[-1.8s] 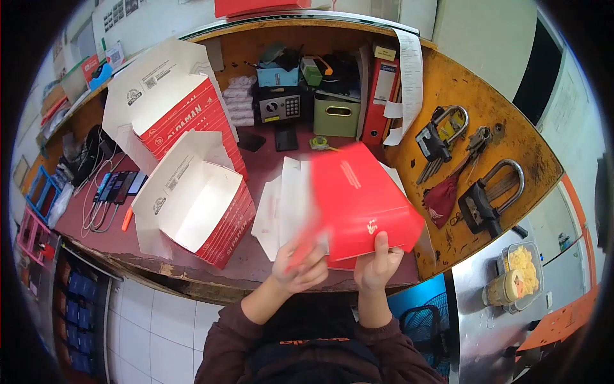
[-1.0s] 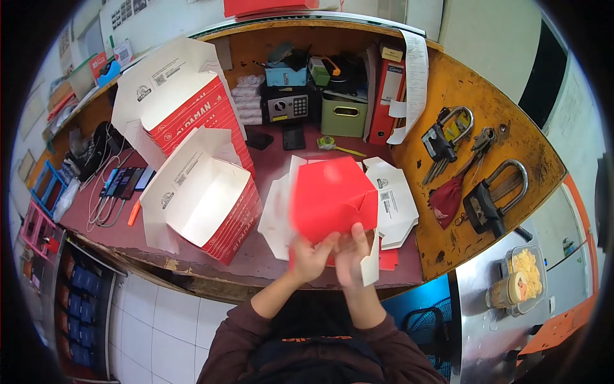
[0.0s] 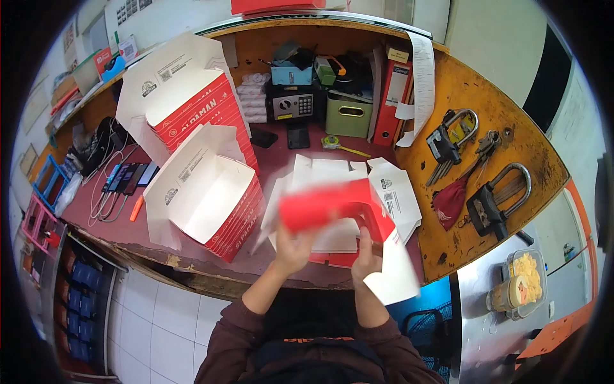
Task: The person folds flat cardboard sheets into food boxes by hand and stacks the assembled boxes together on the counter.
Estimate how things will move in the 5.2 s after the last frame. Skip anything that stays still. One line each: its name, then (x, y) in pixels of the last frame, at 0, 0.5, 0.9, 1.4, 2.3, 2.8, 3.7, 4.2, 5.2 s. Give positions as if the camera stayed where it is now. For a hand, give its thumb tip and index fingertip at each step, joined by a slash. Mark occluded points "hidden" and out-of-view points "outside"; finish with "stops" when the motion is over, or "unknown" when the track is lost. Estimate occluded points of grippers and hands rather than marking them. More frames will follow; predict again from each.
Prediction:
red and white cardboard food box: (338, 209) (331, 198) (339, 201) (335, 219) (186, 195) (189, 194) (205, 190) (209, 187) (209, 187)
red and white cardboard food box: (341, 178) (341, 178) (341, 178) (341, 178) (341, 178) (341, 178) (341, 178) (337, 198) (352, 190)
left hand: (317, 223)/(316, 209) (322, 228)/(326, 214) (318, 226)/(320, 228) (302, 244)/(281, 206) (192, 253)/(193, 250) (180, 246)/(180, 234) (215, 235)/(187, 229) (339, 244)/(342, 218) (353, 226)/(354, 202)
right hand: (357, 229)/(369, 213) (353, 222)/(359, 212) (349, 225)/(366, 205) (301, 260)/(307, 229) (200, 241)/(205, 234) (187, 231)/(191, 229) (230, 152)/(246, 160) (378, 196)/(345, 201) (384, 235)/(397, 227)

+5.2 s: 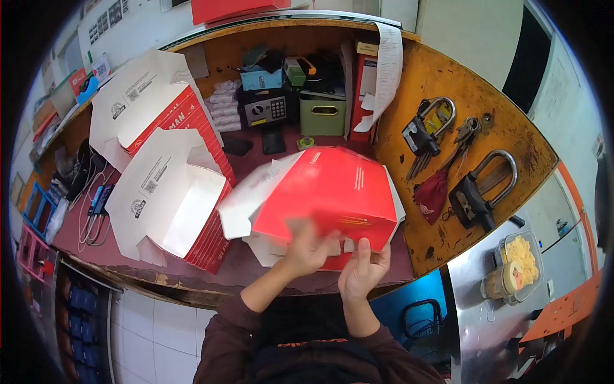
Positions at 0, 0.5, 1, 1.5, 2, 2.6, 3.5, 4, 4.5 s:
red and white cardboard food box: (321, 197) (354, 215) (318, 240) (305, 236) (330, 223) (316, 200) (334, 227) (167, 195) (162, 210)
left hand: (330, 231)/(327, 207) (313, 222)/(321, 211) (248, 199)/(272, 197) (241, 209)/(263, 199) (309, 258)/(314, 236) (305, 235)/(306, 223) (293, 248)/(271, 221) (187, 276)/(173, 256) (172, 266)/(170, 262)
right hand: (362, 239)/(375, 229) (355, 254)/(378, 232) (383, 247)/(359, 236) (374, 233)/(360, 222) (356, 242)/(366, 222) (351, 234)/(361, 226) (304, 241)/(313, 219) (193, 268)/(197, 256) (175, 255)/(180, 248)

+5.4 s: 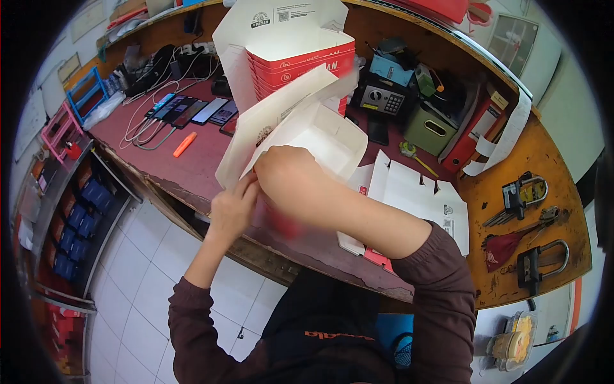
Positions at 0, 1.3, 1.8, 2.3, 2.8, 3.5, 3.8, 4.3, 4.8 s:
red and white cardboard food box: (413, 197) (412, 213) (454, 181) (454, 211) (489, 243) (440, 245) (464, 225) (465, 205) (457, 212)
left hand: (260, 201)/(265, 188) (404, 254)/(419, 227) (427, 196)/(424, 200) (446, 244)/(452, 225) (455, 233)/(457, 218) (395, 192)/(412, 187) (420, 243)/(434, 265) (429, 238)/(432, 224) (418, 223)/(433, 221)
right hand: (271, 183)/(273, 177) (449, 170)/(427, 165) (416, 256)/(400, 256) (471, 264)/(477, 265) (468, 277)/(487, 265) (476, 270)/(468, 255) (465, 266)/(470, 251) (486, 262)/(481, 246) (462, 251)/(465, 242)

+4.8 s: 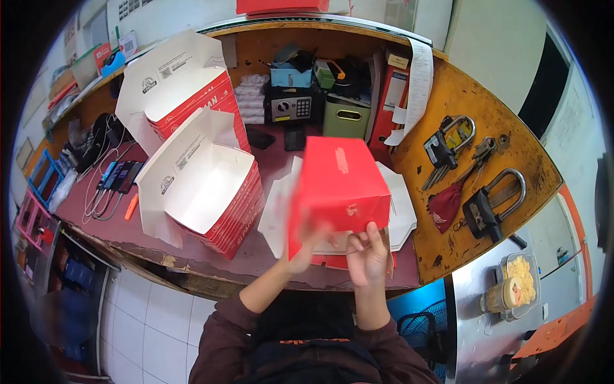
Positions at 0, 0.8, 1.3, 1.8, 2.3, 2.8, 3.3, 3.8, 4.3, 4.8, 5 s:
red and white cardboard food box: (341, 190) (362, 218) (187, 183) (186, 180) (190, 178) (198, 174) (200, 182) (206, 176) stops
red and white cardboard food box: (395, 202) (395, 202) (395, 202) (395, 202) (395, 202) (395, 202) (395, 202) (395, 202) (339, 200) (334, 171) (352, 191)
left hand: (308, 215)/(327, 207) (314, 241)/(294, 207) (199, 250)/(191, 237) (188, 239)/(190, 233) (191, 242)/(193, 238) (176, 225)/(173, 215) (218, 230)/(189, 216) (314, 253)/(312, 224) (333, 211)/(333, 212) (330, 202)/(329, 183) (360, 224)/(359, 198)
right hand: (373, 227)/(376, 215) (321, 235)/(334, 204) (213, 256)/(216, 244) (192, 226)/(208, 217) (193, 226)/(200, 217) (192, 220)/(198, 216) (220, 148)/(240, 150) (347, 164)/(312, 169) (347, 249)/(327, 250) (402, 230)/(394, 223) (403, 237)/(411, 231)

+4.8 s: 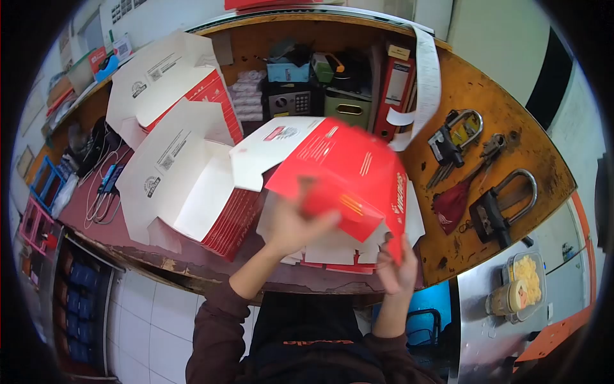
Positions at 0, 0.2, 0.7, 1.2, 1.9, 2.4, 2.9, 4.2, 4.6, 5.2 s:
red and white cardboard food box: (331, 173) (352, 194) (386, 214) (347, 233) (369, 226) (341, 197) (330, 204) (268, 177) (161, 190) (176, 187)
left hand: (327, 207)/(326, 185) (359, 229)/(358, 201) (332, 205)/(348, 193) (285, 200)/(305, 194) (318, 265)/(350, 246) (325, 228)/(325, 217) (326, 230)/(327, 218) (254, 239)/(239, 211) (185, 252)/(182, 244) (184, 248)/(185, 246)
right hand: (404, 234)/(396, 227) (405, 243)/(414, 237) (393, 247)/(411, 231) (407, 252)/(385, 232) (390, 243)/(399, 226) (381, 231)/(382, 219) (361, 234)/(365, 228) (277, 264)/(281, 247) (180, 251)/(188, 239) (195, 242)/(204, 231)

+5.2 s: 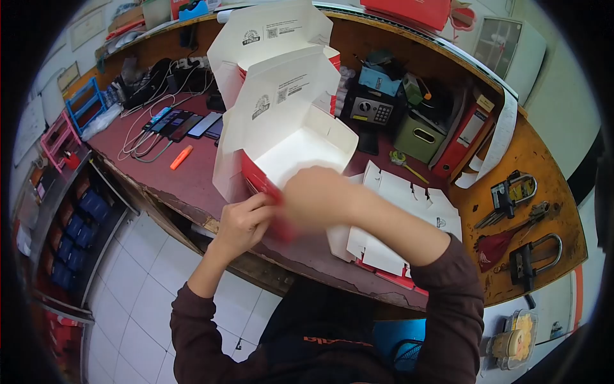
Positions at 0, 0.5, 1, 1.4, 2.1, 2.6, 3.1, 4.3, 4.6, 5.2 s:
red and white cardboard food box: (296, 152) (294, 151) (291, 152) (300, 150) (314, 146) stops
red and white cardboard food box: (403, 206) (403, 206) (403, 206) (403, 206) (427, 213) (424, 185) (441, 219) (440, 214) (470, 223) (446, 204)
left hand: (270, 216)/(273, 215) (252, 196)/(257, 184) (301, 207)/(264, 171) (298, 196)/(265, 171) (406, 218)/(405, 217) (416, 211)/(417, 196) (437, 253)/(442, 237) (380, 192)/(407, 214) (415, 255)/(439, 251) (410, 228)/(414, 214)
right hand: (294, 214)/(305, 206) (278, 198)/(278, 194) (316, 119)/(327, 120) (359, 111)/(353, 110) (399, 267)/(388, 269) (431, 262)/(423, 257) (465, 264)/(465, 257) (470, 260)/(463, 247) (469, 262)/(474, 251) (472, 253)/(469, 237)

